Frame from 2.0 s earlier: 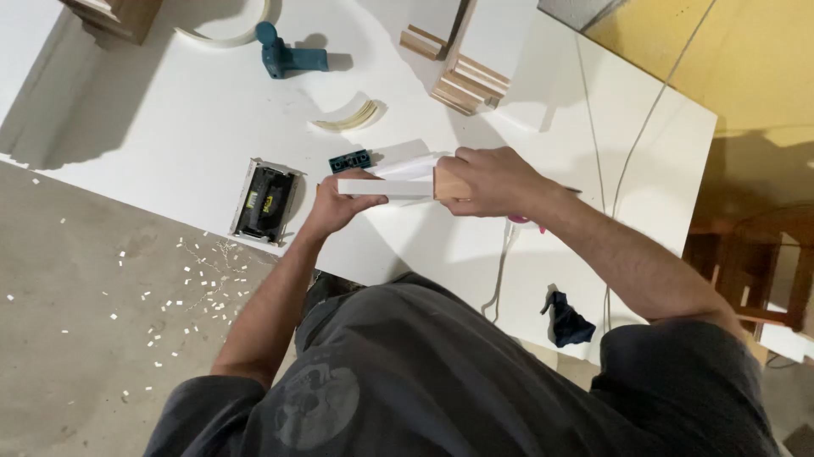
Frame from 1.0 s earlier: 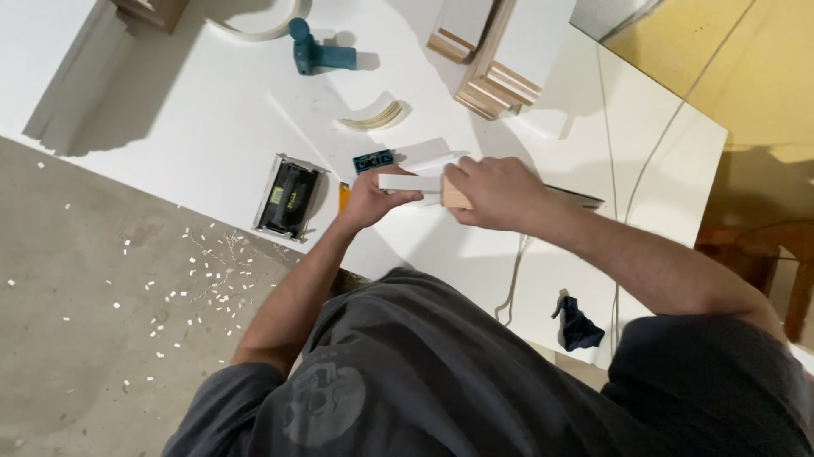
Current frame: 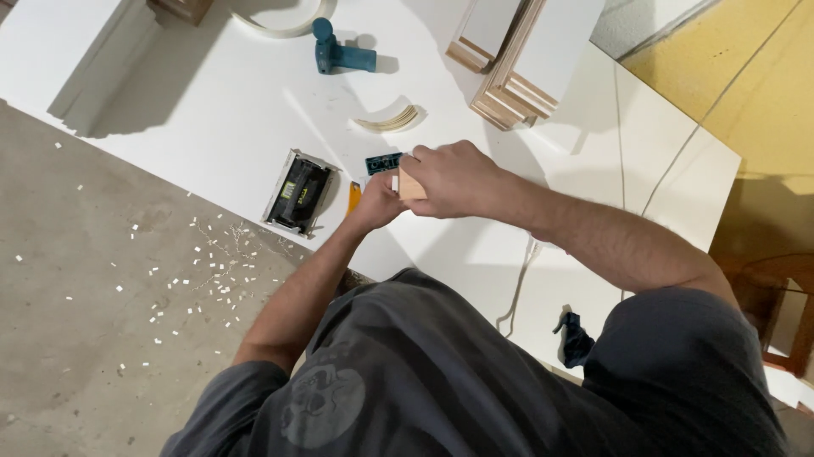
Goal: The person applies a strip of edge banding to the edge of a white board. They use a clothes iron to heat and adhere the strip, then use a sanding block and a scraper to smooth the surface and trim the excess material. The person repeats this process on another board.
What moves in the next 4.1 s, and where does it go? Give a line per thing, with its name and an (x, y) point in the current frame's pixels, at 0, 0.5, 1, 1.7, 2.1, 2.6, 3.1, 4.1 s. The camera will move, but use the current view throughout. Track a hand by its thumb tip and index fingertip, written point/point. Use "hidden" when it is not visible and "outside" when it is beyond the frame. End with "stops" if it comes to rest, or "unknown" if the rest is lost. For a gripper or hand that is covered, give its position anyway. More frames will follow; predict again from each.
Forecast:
white board: (396, 184) (437, 191) (438, 186) (428, 196) (423, 196) (420, 191) (416, 189) (440, 209)
small wooden block: (412, 184) (471, 195) (488, 214) hidden hidden (478, 228) stops
teal end cutter with handle: (338, 52) (338, 52) (338, 52) (338, 52) (334, 45) (401, 64) (472, 160) (483, 186)
left hand: (422, 207)/(419, 190) (430, 207)/(427, 188) (432, 206)/(428, 186) (355, 80)/(343, 92) (347, 36)/(331, 69) (408, 78)/(396, 68) (462, 173)/(455, 151) (453, 192)/(447, 172)
right hand: (414, 202)/(408, 162) (472, 209)/(470, 178) (479, 222)/(482, 217) (446, 212)/(454, 185) (441, 207)/(446, 186) (441, 204)/(447, 190) (442, 201)/(448, 192) (469, 210)/(496, 187)

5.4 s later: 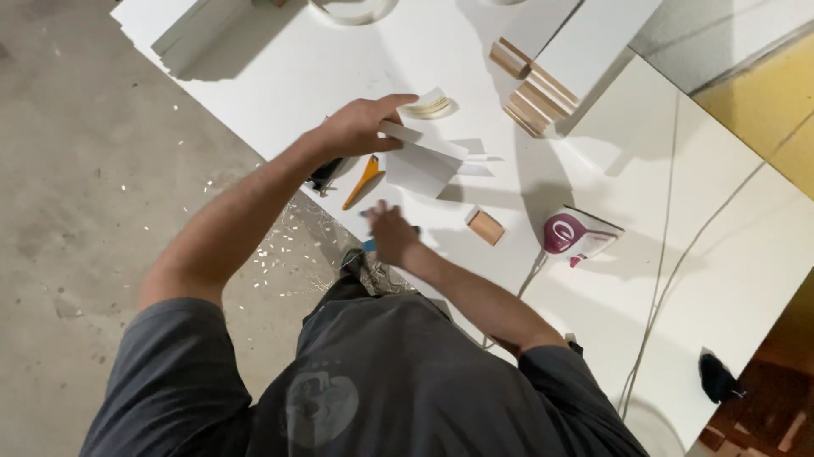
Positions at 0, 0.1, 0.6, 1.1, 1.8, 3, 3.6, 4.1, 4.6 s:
white board: (422, 157) (419, 158) (427, 151) (428, 155) (399, 159) (409, 158) (436, 158) (435, 244) (420, 254)
teal end cutter with handle: (385, 239) (400, 232) (403, 223) (395, 161) (391, 128) (354, 126) (261, 157) (396, 33) (413, 39)
left hand: (395, 148)/(416, 98) (393, 146)/(412, 99) (401, 140)/(405, 116) (403, 143)/(402, 133) (390, 150)/(389, 135) (345, 123)/(349, 126) (266, 161)/(232, 155) (396, 44)/(376, 27) (419, 135)/(423, 130)
right hand: (382, 246)/(372, 218) (397, 243)/(393, 215) (403, 250)/(414, 230) (401, 184)/(419, 163) (402, 154)/(415, 133) (431, 163)/(437, 133) (443, 155)/(451, 142) (448, 284)/(440, 296) (393, 294)/(390, 299)

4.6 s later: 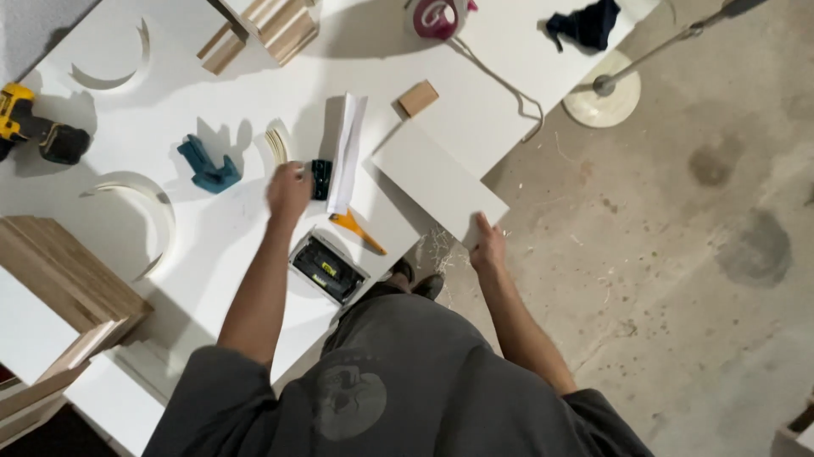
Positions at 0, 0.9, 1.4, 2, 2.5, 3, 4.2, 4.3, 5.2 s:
white board: (439, 182) (415, 184) (418, 175) (417, 174) (418, 171) (421, 167) (414, 177) stops
small dark teal edge trimmer: (320, 179) (422, 224) (448, 261) (447, 245) (530, 205) (470, 279) (444, 251) (443, 250) (536, 209)
left hand: (312, 171)/(305, 166) (417, 222)/(428, 205) (457, 185)/(457, 170) (457, 183)/(456, 170) (457, 194)/(460, 165) (462, 214)/(459, 205) (458, 193)/(450, 178) (458, 192)/(450, 179) (460, 190)/(458, 177)
right hand: (479, 212)/(481, 216) (419, 234)/(448, 210) (455, 256)/(462, 249) (451, 238)/(461, 234) (543, 202)/(547, 204) (473, 268)/(473, 271) (449, 246)/(458, 237) (448, 244)/(458, 236) (546, 198)/(544, 200)

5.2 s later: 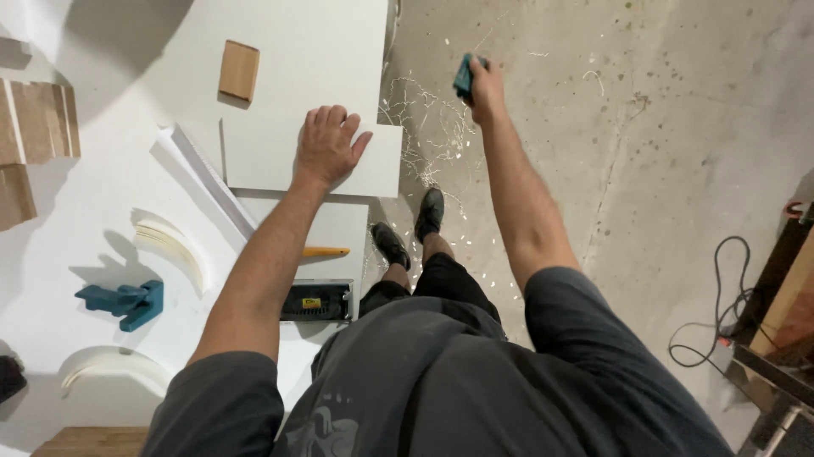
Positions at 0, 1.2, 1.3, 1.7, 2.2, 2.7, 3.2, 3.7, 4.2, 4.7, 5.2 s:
small dark teal edge trimmer: (468, 77) (315, 229) stops
black hand sander: (313, 301) (393, 262) (417, 233) (405, 218) (402, 166) (397, 141) (392, 202) (348, 287) (319, 300) stops
yellow scraper: (317, 251) (317, 251) (317, 251) (317, 251) (317, 251) (317, 251) (317, 251) (317, 251) (326, 257) (370, 260) (389, 229)
left hand: (369, 135)/(354, 123) (366, 142)/(347, 114) (365, 142)/(347, 116) (365, 140)/(346, 116) (361, 134)/(347, 115) (355, 128)/(349, 117) (346, 128)/(347, 115) (344, 129)/(346, 119) stops
right hand: (471, 57)/(471, 58) (399, 263)/(401, 251) (422, 233)/(422, 232) (413, 205)/(415, 214) (406, 156)/(411, 161) (402, 133)/(403, 128) (392, 195)/(396, 195) (338, 304)/(356, 297) (290, 273)/(294, 269) (361, 268)/(367, 262) (387, 215)/(385, 227)

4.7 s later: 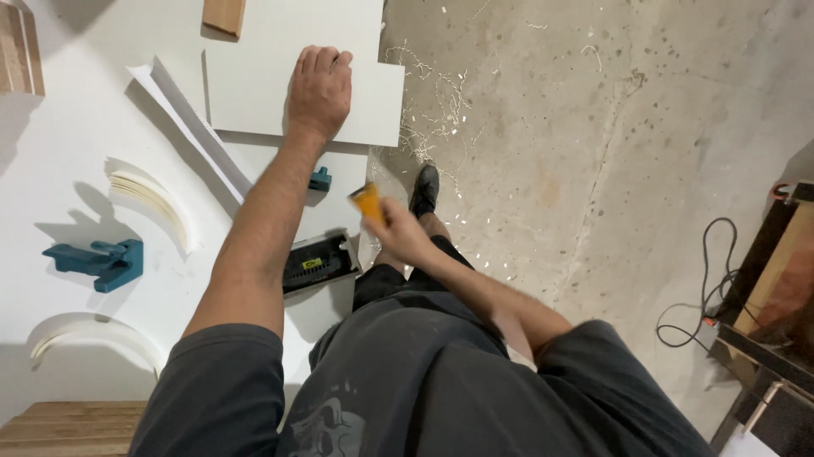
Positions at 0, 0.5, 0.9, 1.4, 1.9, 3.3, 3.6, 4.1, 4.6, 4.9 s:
black hand sander: (314, 263) (314, 263) (314, 263) (314, 263) (314, 263) (403, 119) (399, 156) (390, 92) (386, 82) (386, 66)
yellow scraper: (374, 213) (394, 179) (399, 136) (444, 119) (436, 191) (307, 222) stops
left hand: (344, 71)/(348, 56) (345, 71)/(348, 58) (347, 72)/(349, 56) (355, 71)/(355, 51) (498, 92)/(484, 37) (347, 75)/(335, 50) (342, 71)/(332, 46) (332, 65)/(333, 46) (325, 64)/(331, 47) (323, 61)/(328, 45)
right hand: (364, 221)/(370, 216) (392, 164)/(390, 177) (396, 123)/(396, 130) (443, 120)/(432, 114) (428, 195)/(436, 188) (411, 109)/(412, 109) (399, 155)/(404, 145) (392, 89)/(403, 98) (386, 79)/(394, 75) (381, 52)/(400, 62)

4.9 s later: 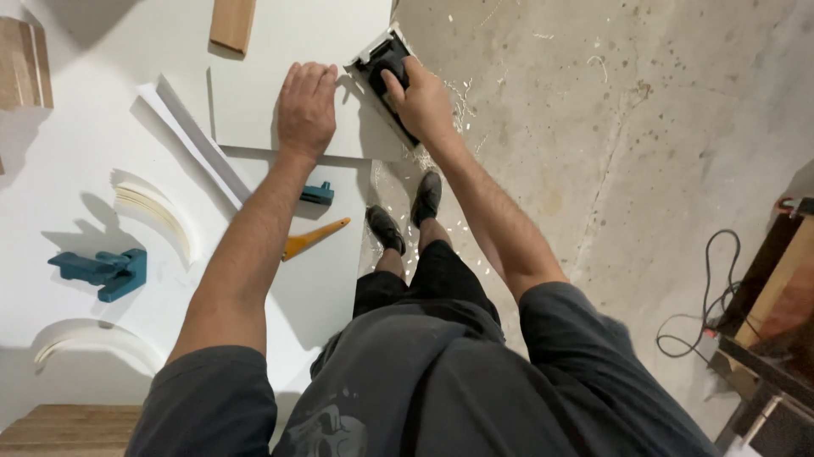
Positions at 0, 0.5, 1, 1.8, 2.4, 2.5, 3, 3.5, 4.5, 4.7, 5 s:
white board: (309, 113) (310, 117) (308, 117) (311, 119) (334, 119) (333, 117) (311, 130) (307, 121) stops
black hand sander: (392, 86) (327, 274) (325, 274) (325, 274) (325, 274) (325, 274) (325, 274) (396, 215) (399, 161) (398, 109) (393, 141)
left hand: (329, 83)/(335, 68) (329, 86)/(334, 69) (325, 89)/(332, 71) (365, 119)/(343, 74) (384, 118)/(375, 98) (377, 107)/(363, 84) (358, 111)/(346, 89) (356, 102)/(343, 79) (350, 89)/(343, 78) (346, 89)/(346, 81) (342, 86)/(342, 76)
right hand: (386, 75)/(405, 85) (312, 308)/(307, 274) (389, 142)/(407, 149) (398, 137)/(393, 142) (418, 146)/(422, 119) (413, 137)/(417, 124) (358, 227)/(349, 217) (408, 207)/(408, 193) (407, 153)/(409, 141) (406, 98)/(413, 105) (400, 133)/(404, 134)

